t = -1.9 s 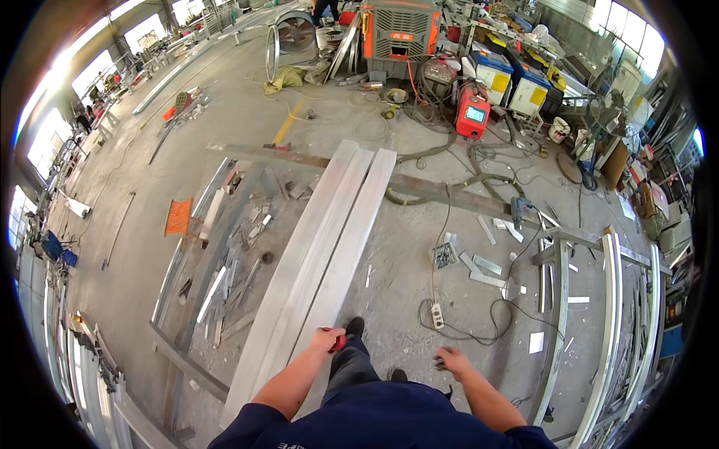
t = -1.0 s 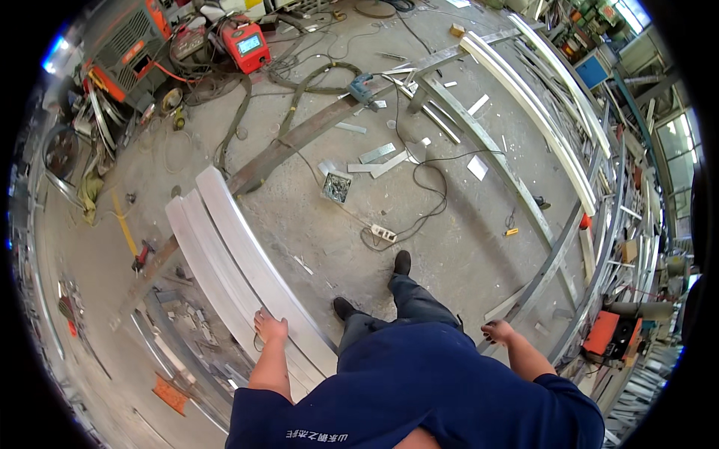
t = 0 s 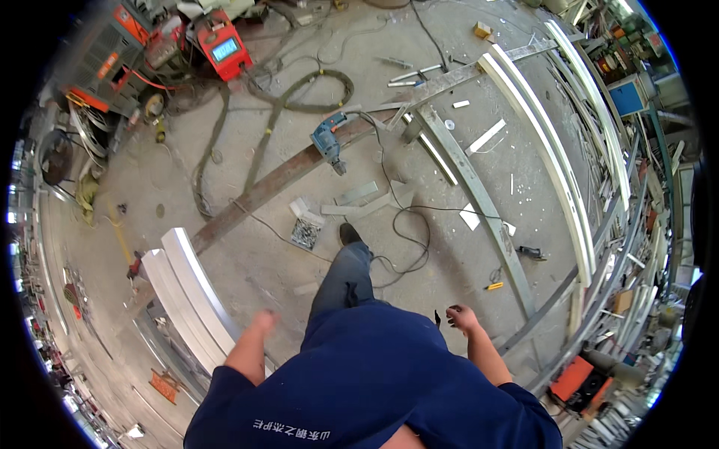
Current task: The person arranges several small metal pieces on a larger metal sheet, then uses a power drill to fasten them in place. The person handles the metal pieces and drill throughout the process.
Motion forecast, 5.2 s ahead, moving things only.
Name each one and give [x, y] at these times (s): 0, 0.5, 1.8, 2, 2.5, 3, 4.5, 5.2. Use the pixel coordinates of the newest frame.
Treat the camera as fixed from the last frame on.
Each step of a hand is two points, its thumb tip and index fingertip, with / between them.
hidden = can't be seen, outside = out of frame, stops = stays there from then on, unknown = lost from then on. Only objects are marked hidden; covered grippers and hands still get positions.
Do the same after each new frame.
stack of wide metal plates: hidden [335, 98] [338, 131] [342, 131] [350, 136] [353, 135] [353, 137] [359, 135]
left hand: [281, 314]/[274, 313] [296, 216]/[290, 217] [271, 189]/[266, 211] stops
right hand: [446, 310]/[446, 311] [482, 243]/[481, 247] [348, 134]/[350, 126] [347, 139]/[347, 129] [349, 117]/[344, 113] [360, 136]/[357, 127] [363, 139]/[360, 127] [361, 139]/[363, 137]

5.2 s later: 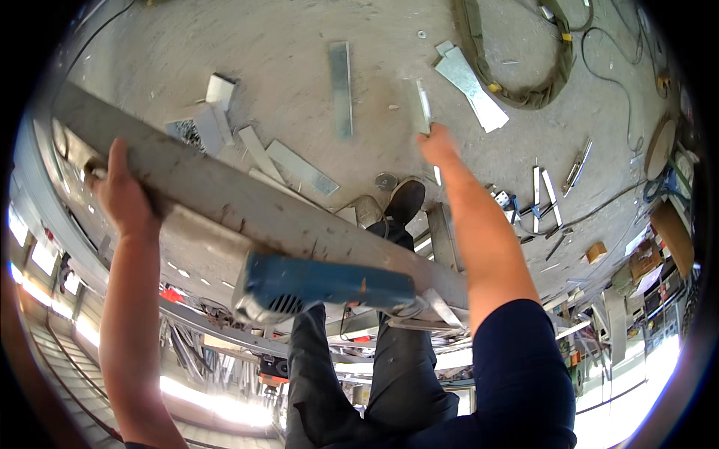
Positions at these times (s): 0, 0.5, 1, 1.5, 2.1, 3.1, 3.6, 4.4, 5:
stack of wide metal plates: [428, 129] [486, 113] [444, 77] [183, 92] [163, 46] [183, 55] [183, 50] [110, 309] [213, 347]
stack of narrow metal strips: [471, 86] [471, 86] [471, 86] [471, 86] [471, 86] [467, 85] [463, 101] outside outside
left hand: [118, 140]/[110, 145] [134, 123]/[100, 160] [161, 142]/[73, 142] [181, 39]/[196, 52] [152, 31]/[188, 27] [158, 20]/[192, 26] [163, 16]/[199, 22] [122, 326]/[119, 310] [334, 388]/[338, 382]
right hand: [419, 136]/[428, 134] [480, 136]/[490, 130] [444, 126]/[472, 122] [283, 57]/[311, 57] [336, 77]/[355, 71] [448, 95]/[469, 77] [447, 101]/[453, 94] [541, 439]/[557, 416] outside/[335, 439]

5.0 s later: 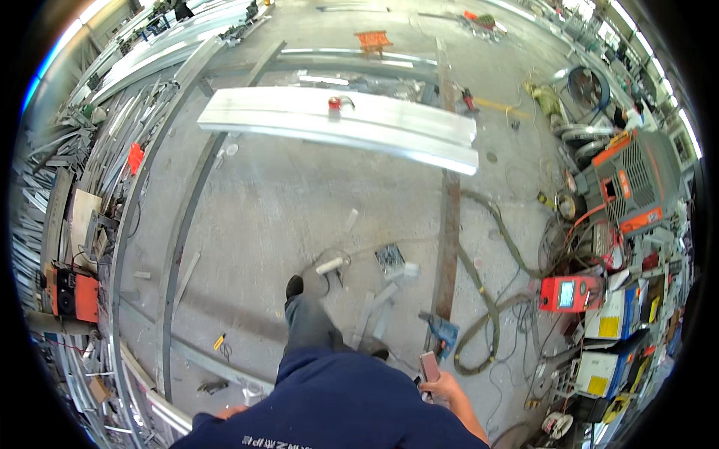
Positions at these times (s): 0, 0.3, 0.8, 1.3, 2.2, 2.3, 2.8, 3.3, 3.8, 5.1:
stack of wide metal plates: [288, 297] [236, 312] [198, 276] [205, 214] [228, 126] [231, 128] [239, 127] [238, 129] [235, 121] [235, 121]
stack of narrow metal strips: [430, 370] [410, 290] [351, 182] [311, 133] [297, 112] stops
wide metal plate: hidden hidden hidden hidden hidden hidden hidden [233, 119] [236, 93] [243, 97]
left hand: [250, 410]/[248, 410] [245, 315]/[238, 324] [203, 278]/[201, 291] [211, 227]/[206, 240] [226, 126]/[231, 123] [233, 126]/[237, 123] [224, 128]/[221, 128] [223, 133]/[220, 137] [228, 100]/[227, 102] [227, 107]/[232, 105]
right hand: [421, 385]/[425, 381] [403, 302]/[410, 297] [342, 178]/[351, 174] [308, 133]/[310, 133] [273, 126]/[283, 119] [264, 129]/[274, 123] [260, 129]/[267, 133] [250, 121]/[253, 126] [254, 99]/[257, 102] [267, 103]/[267, 107]

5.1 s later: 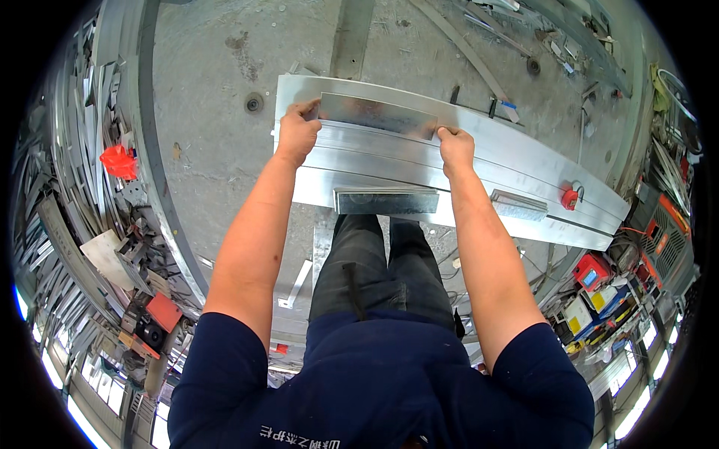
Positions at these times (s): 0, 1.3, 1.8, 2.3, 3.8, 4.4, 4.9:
stack of wide metal plates: [386, 201] [383, 202] [384, 202] [381, 204] [415, 201] [396, 202] [369, 192]
wide metal plate: hidden hidden hidden [381, 215] [608, 201] stops
left hand: [315, 123]/[319, 102] [346, 211]/[334, 197] [344, 208]/[335, 199] [326, 213]/[318, 205] [436, 275]/[419, 267] [368, 224]/[359, 196] [356, 192]/[360, 175]
right hand: [440, 129]/[435, 128] [430, 204]/[434, 201] [428, 205]/[433, 201] [418, 217]/[424, 213] [591, 195]/[584, 198] [475, 227]/[471, 223] [461, 241]/[458, 241]

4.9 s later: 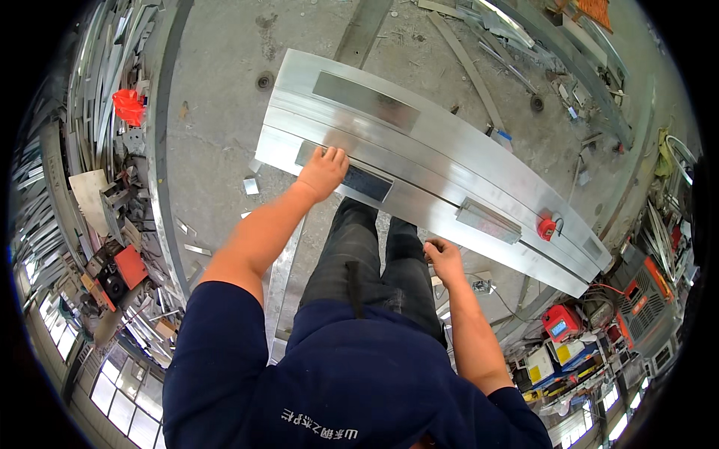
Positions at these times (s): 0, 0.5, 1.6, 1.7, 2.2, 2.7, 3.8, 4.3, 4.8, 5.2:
wide metal plate: hidden [368, 188] [572, 286] [570, 281] stops
narrow metal strip: hidden hidden hidden hidden hidden [481, 225] [355, 124] stops
left hand: [333, 173]/[341, 158] [322, 199]/[330, 181] [475, 298]/[480, 273] [472, 293]/[476, 269] [445, 240]/[436, 220] [386, 243]/[378, 226] [310, 121]/[303, 106] [303, 120]/[304, 111] stops
right hand: [426, 244]/[424, 244] [413, 240]/[419, 233] [559, 268]/[550, 271] [551, 267]/[545, 275] [499, 247]/[506, 237] [503, 239]/[506, 226] [400, 150]/[410, 138] [411, 153]/[408, 151] stops

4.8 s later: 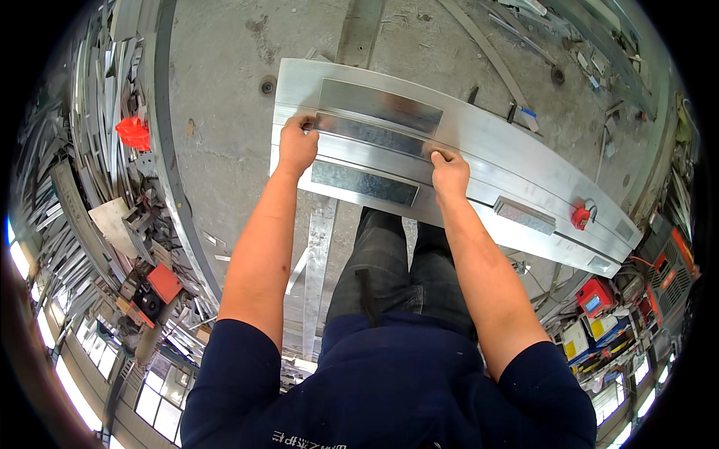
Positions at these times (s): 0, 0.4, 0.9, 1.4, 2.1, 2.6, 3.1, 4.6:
stack of narrow metal strips: [525, 216] [525, 216] [525, 216] [507, 206] [524, 214] stops
narrow metal strip: hidden hidden hidden [510, 208] [379, 165] [364, 154] stops
left hand: [312, 132]/[312, 118] [308, 131]/[309, 118] [309, 142]/[301, 128] [345, 198]/[338, 186] [325, 198]/[319, 186] [299, 159]/[295, 147] [309, 155]/[310, 141] [308, 153]/[310, 135]
right hand: [435, 153]/[432, 150] [432, 152]/[429, 150] [482, 194]/[490, 181] [529, 224]/[531, 210] [408, 191]/[411, 175] [404, 176]/[412, 167] [426, 172]/[426, 173] [428, 169]/[426, 169]

